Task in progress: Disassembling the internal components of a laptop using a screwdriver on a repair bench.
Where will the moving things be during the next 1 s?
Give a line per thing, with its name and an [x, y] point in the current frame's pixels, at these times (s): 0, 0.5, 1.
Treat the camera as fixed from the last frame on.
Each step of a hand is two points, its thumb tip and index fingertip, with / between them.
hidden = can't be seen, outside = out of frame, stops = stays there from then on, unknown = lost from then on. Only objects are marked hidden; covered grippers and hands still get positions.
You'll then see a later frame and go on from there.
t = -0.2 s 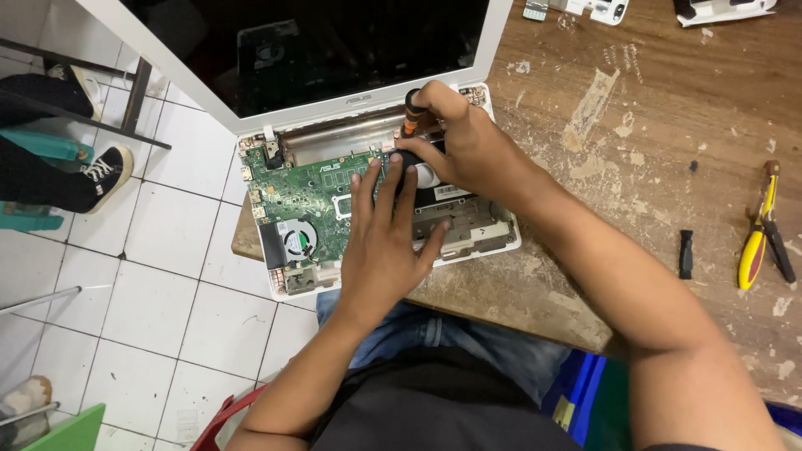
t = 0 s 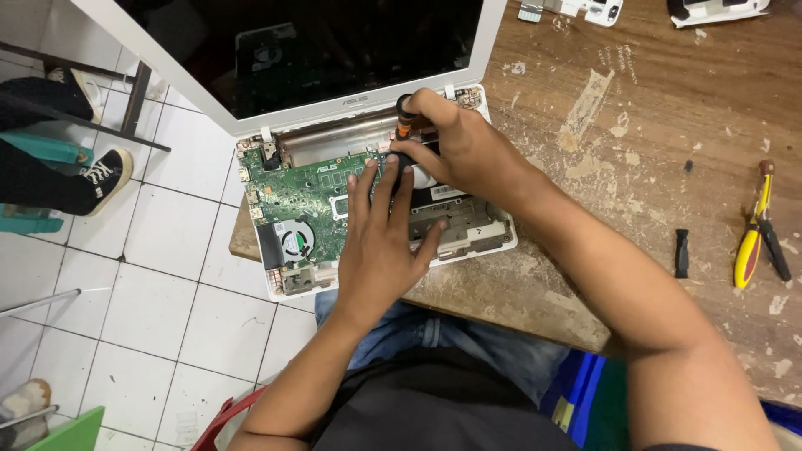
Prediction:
orange and black screwdriver: [403, 121] [424, 111] [545, 122]
left hand: [444, 220]/[410, 172] [444, 222]/[409, 171] [444, 221]/[423, 188]
right hand: [397, 154]/[411, 113] [407, 136]/[444, 90] [504, 144]/[585, 94]

